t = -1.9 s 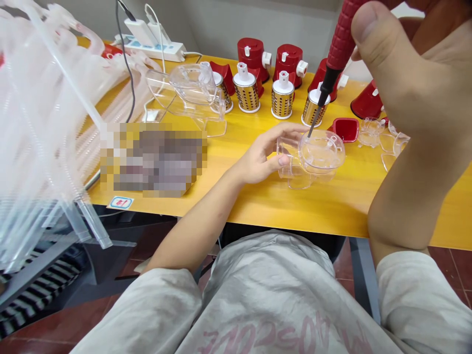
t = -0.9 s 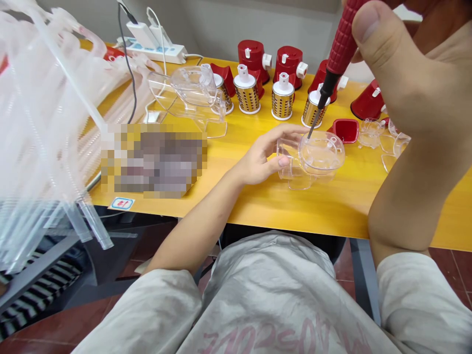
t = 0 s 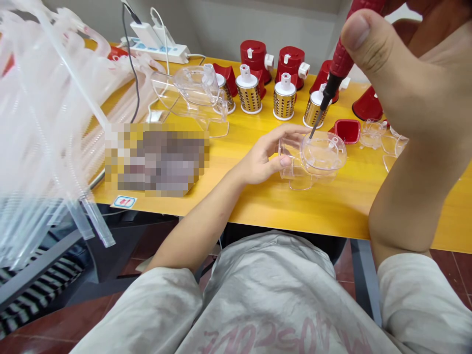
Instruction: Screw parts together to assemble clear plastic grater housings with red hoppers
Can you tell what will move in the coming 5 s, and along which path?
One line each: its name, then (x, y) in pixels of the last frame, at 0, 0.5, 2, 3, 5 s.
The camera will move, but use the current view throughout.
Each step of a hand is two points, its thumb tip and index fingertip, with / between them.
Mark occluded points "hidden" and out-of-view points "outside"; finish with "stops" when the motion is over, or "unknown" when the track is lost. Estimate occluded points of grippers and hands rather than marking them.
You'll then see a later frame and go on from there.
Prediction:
red and black screwdriver: (339, 68) (339, 68) (335, 74) (340, 74) (366, 100)
left hand: (282, 173)/(309, 131) (283, 173)/(310, 131) (284, 174)/(309, 131) (291, 181)/(309, 132) (289, 158)/(302, 141)
right hand: (349, 12)/(342, 5) (354, 13)/(340, 10) (352, 40)/outside (341, 33)/outside (372, 103)/(363, 88)

